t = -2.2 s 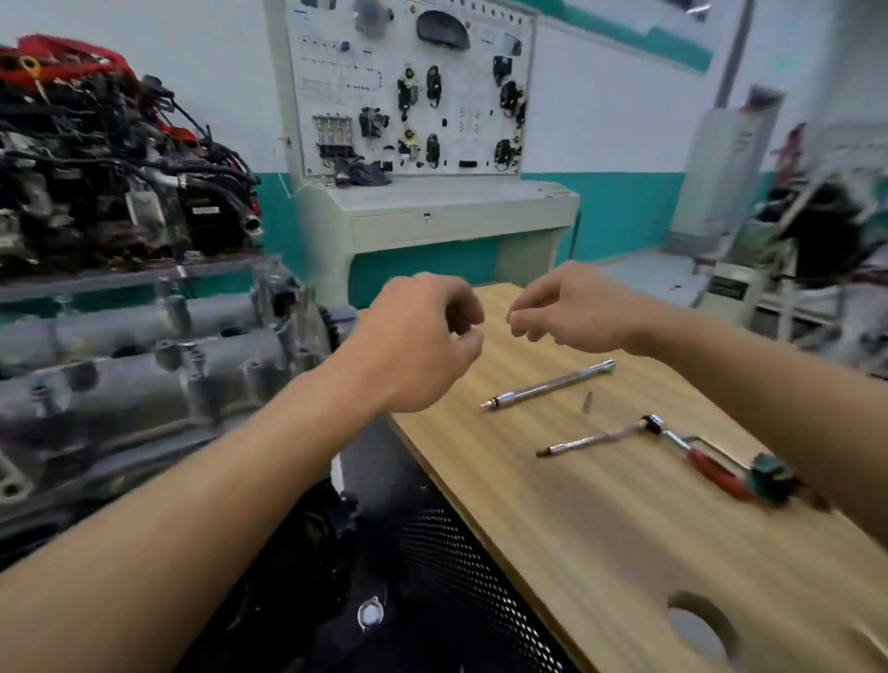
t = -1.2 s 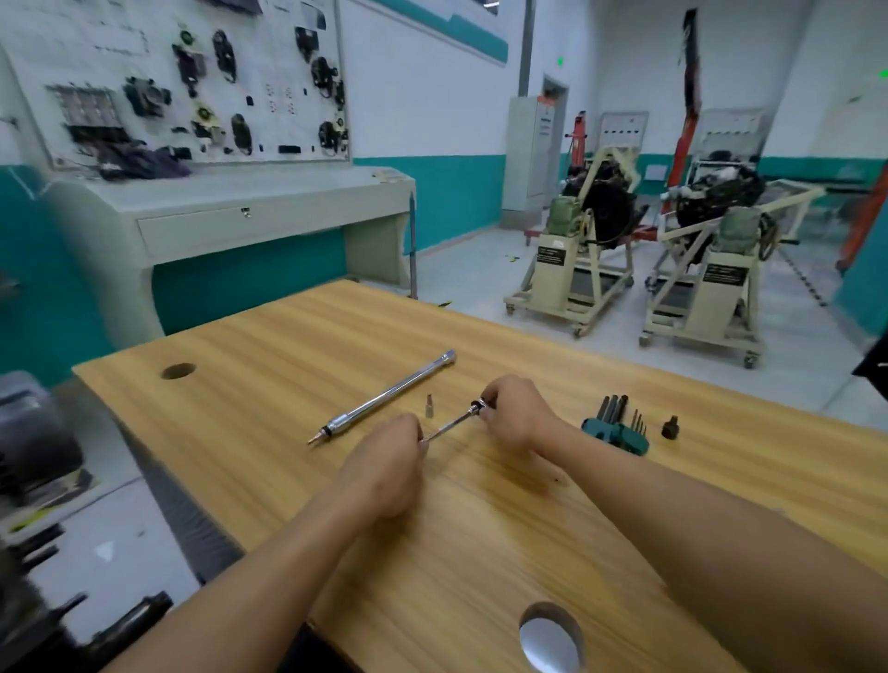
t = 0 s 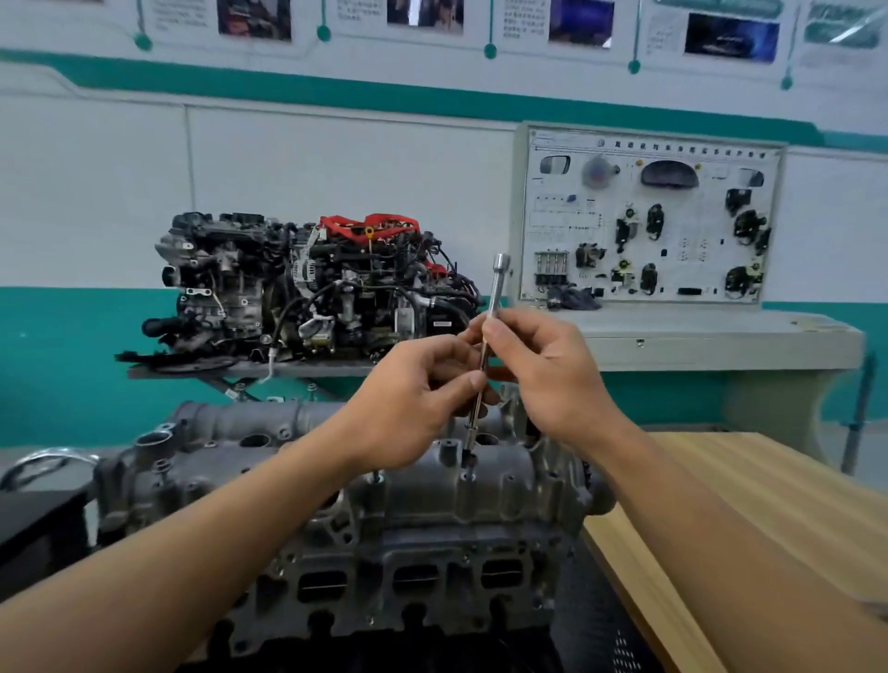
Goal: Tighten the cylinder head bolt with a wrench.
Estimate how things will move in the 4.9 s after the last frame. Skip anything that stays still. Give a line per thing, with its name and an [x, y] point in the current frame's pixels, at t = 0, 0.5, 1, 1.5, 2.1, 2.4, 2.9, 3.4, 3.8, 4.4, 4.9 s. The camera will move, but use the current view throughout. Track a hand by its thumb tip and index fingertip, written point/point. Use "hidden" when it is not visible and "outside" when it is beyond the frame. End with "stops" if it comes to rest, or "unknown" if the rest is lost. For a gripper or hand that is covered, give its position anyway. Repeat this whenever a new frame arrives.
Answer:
left hand: [478, 374]/[482, 376] [479, 369]/[486, 375] [491, 391]/[476, 400] [500, 401]/[479, 414] [506, 402]/[482, 405] [494, 412]/[471, 412] [487, 402]/[496, 416] [486, 399]/[494, 419] [490, 410]/[488, 416] [486, 404]/[492, 418] [496, 412]/[474, 430]
right hand: [487, 322]/[467, 337] [484, 313]/[464, 338] [465, 316]/[476, 337] [450, 305]/[476, 335] [456, 323]/[475, 325] [442, 320]/[477, 334] [483, 317]/[470, 339] [477, 315]/[466, 337] [461, 312]/[472, 336] [472, 310]/[469, 332] [472, 315]/[462, 333]

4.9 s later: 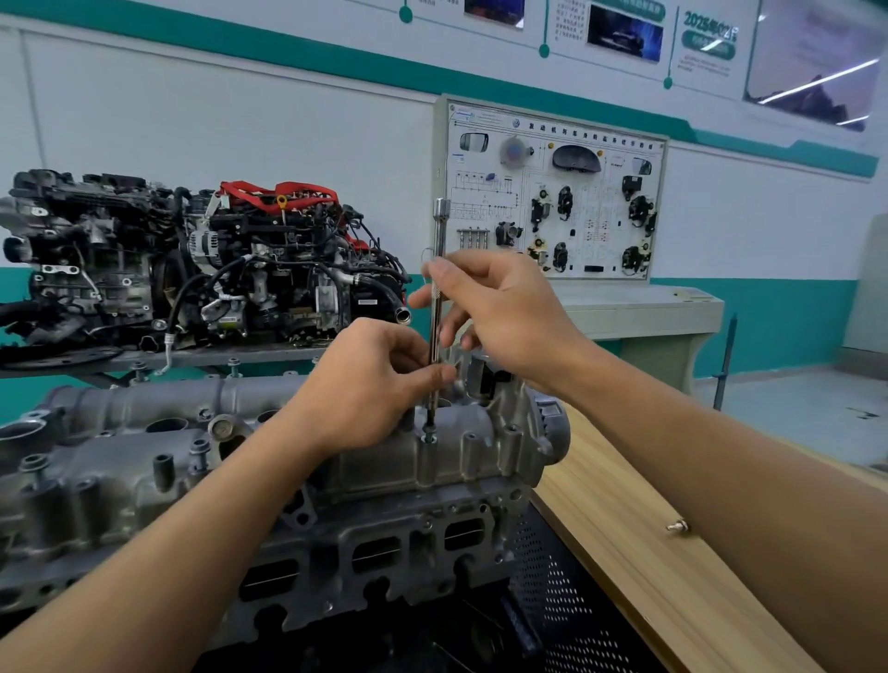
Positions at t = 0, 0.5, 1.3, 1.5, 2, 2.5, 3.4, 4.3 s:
slim steel extension bar with bit: [436, 314] [447, 314] [442, 315] [443, 316] [448, 303] [445, 284] [437, 292] [454, 287]
left hand: [459, 368]/[436, 388] [459, 371]/[439, 381] [449, 366]/[460, 380] [456, 366]/[457, 376] [452, 349]/[453, 363] [482, 299]/[442, 320] [465, 287]/[455, 298] [475, 291]/[465, 302]
right hand: [430, 263]/[419, 284] [428, 271]/[435, 283] [440, 253]/[426, 274] [438, 265]/[436, 289] [446, 212]/[434, 216] [416, 208]/[471, 224] [409, 208]/[481, 215] [420, 177]/[511, 202]

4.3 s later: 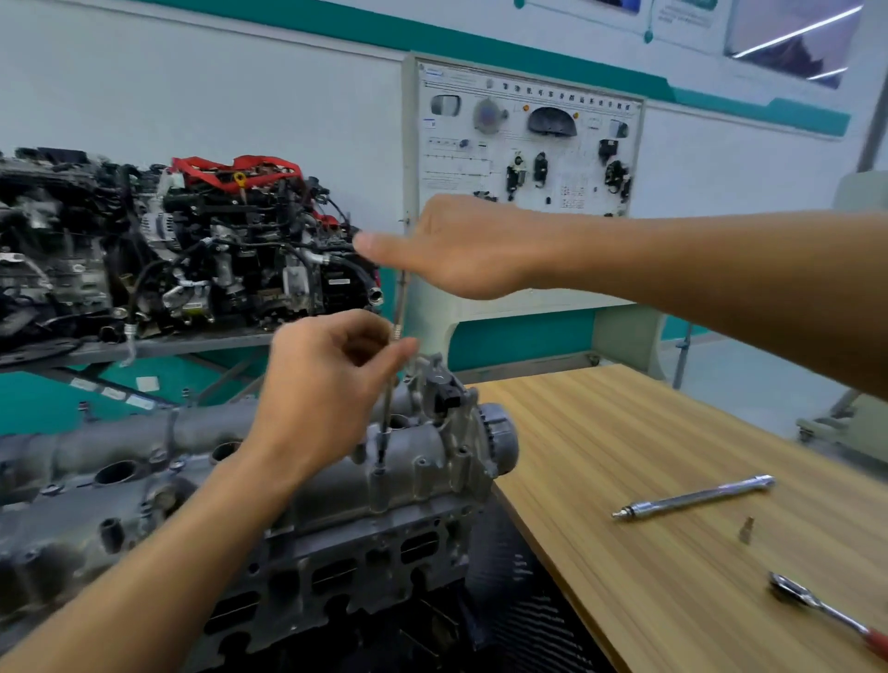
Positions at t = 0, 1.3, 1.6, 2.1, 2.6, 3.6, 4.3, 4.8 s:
red-handled ratchet wrench: [844, 619] [559, 387] [427, 209] [432, 216] [496, 284] [504, 275] [480, 280] [371, 249]
slim steel extension bar with bit: [394, 340] [398, 372] [390, 365] [388, 364] [391, 401] [392, 371] [388, 366] [386, 360]
left hand: [417, 338]/[407, 350] [417, 281]/[424, 267] [402, 286]/[414, 269] [394, 286]/[404, 277] [410, 285]/[431, 293] [411, 313]/[416, 324] [409, 321]/[409, 333] [400, 321]/[408, 328]
right hand: [353, 232]/[445, 258] [490, 325]/[502, 334] [427, 247]/[401, 228] [420, 249]/[408, 247] [425, 254]/[446, 257] [384, 276]/[430, 258] [366, 262]/[414, 246] [392, 279]/[388, 266]

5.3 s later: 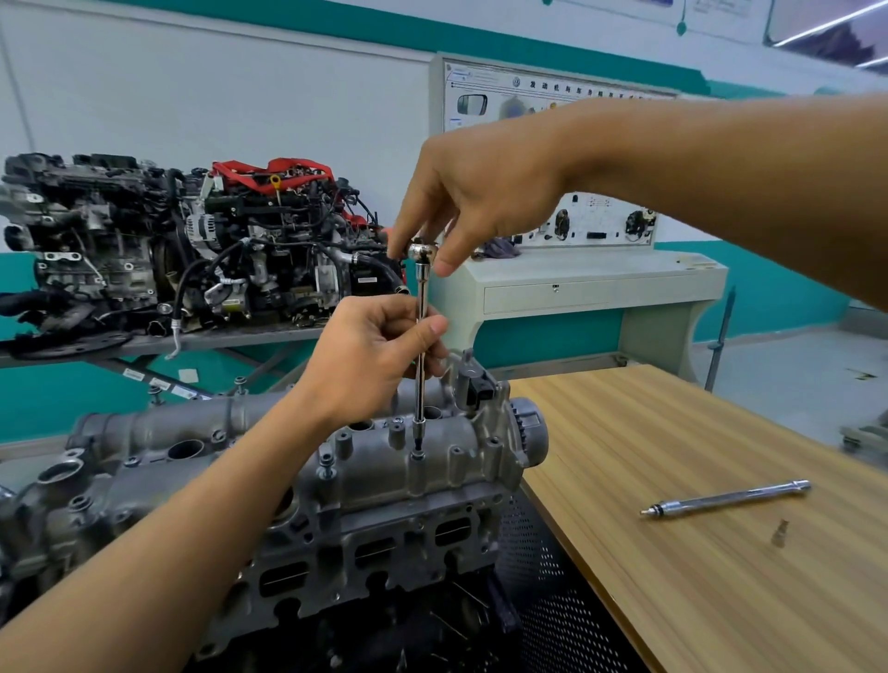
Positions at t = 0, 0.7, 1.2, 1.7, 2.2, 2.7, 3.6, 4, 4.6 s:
red-handled ratchet wrench: [419, 250] [372, 244] [525, 275] [393, 243] [425, 249] [526, 284] [535, 288] [417, 251] [446, 254]
slim steel extension bar with bit: [420, 354] [421, 354] [425, 357] [423, 355] [425, 354] [427, 363] [429, 355] [418, 399] [426, 388]
left hand: [438, 321]/[442, 333] [433, 331]/[443, 337] [448, 327]/[441, 354] [442, 325]/[440, 349] [442, 334]/[446, 353] [442, 340]/[444, 364] [437, 347]/[438, 374] [434, 257]/[439, 293] [441, 248]/[444, 263]
right hand: [418, 273]/[417, 247] [435, 282]/[368, 241] [391, 257]/[441, 255] [424, 278]/[389, 252] [435, 281]/[397, 250] [387, 276]/[471, 270] [445, 277]/[494, 278] [386, 209]/[404, 272] [482, 242]/[479, 285]

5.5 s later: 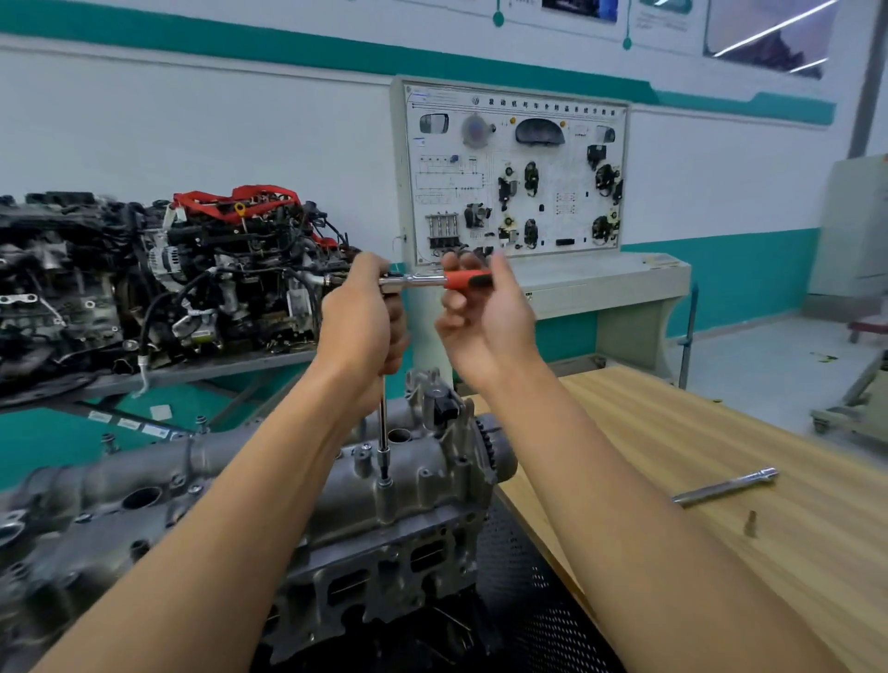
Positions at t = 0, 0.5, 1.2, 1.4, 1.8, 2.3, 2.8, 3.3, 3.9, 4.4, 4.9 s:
red-handled ratchet wrench: [436, 280] [448, 282] [450, 282] [455, 288] [442, 280] [380, 250] [345, 264] [352, 258] [335, 267] [350, 274] [362, 277]
slim steel extension bar with bit: [383, 402] [379, 406] [379, 401] [376, 416] [379, 385] [296, 389] [269, 403] [276, 397] [259, 393] [264, 421] [276, 409]
left hand: [387, 267]/[376, 306] [391, 269]/[372, 305] [392, 262]/[371, 307] [391, 268]/[377, 324] [389, 261]/[368, 302] [310, 225]/[280, 273] [276, 247]/[243, 304] [280, 237]/[247, 299] [265, 229]/[233, 306] [277, 236]/[257, 320] [285, 251]/[265, 303]
right hand: [489, 248]/[461, 260] [506, 259]/[498, 274] [472, 299]/[443, 307] [440, 355]/[364, 379] [405, 342]/[368, 409] [328, 313]/[272, 398] [304, 334]/[245, 422] [345, 258]/[348, 235] [348, 226]/[309, 261] [385, 244]/[364, 264] [367, 251]/[345, 265]

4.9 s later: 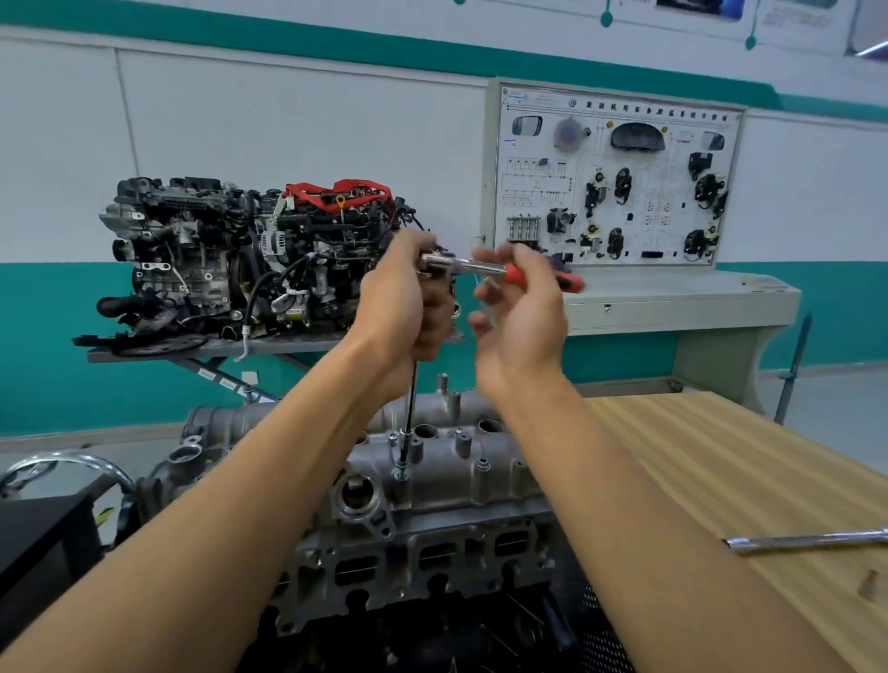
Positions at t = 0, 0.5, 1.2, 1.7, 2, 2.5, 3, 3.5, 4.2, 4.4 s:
red-handled ratchet wrench: [499, 271] [441, 289] [470, 288] [477, 260] [438, 294] [468, 261] [453, 255] [332, 292] stops
slim steel extension bar with bit: [412, 382] [410, 388] [403, 409] [401, 380] [408, 399] [398, 389] [409, 397] [402, 396] [406, 362] [406, 364]
left hand: [433, 242]/[418, 286] [441, 255]/[456, 276] [404, 227]/[458, 265] [409, 240]/[382, 296] [411, 239]/[436, 258] [388, 243]/[373, 304] [418, 235]/[391, 311] [389, 324]/[420, 338] [422, 349]/[427, 354] [410, 347]/[426, 348]
right hand: [503, 248]/[485, 258] [401, 278]/[409, 251] [414, 249]/[400, 237] [424, 244]/[406, 234] [408, 252]/[393, 235] [408, 243]/[390, 240] [419, 222]/[364, 264] [377, 270]/[359, 248] [377, 302]/[376, 309] [377, 302]/[380, 302]

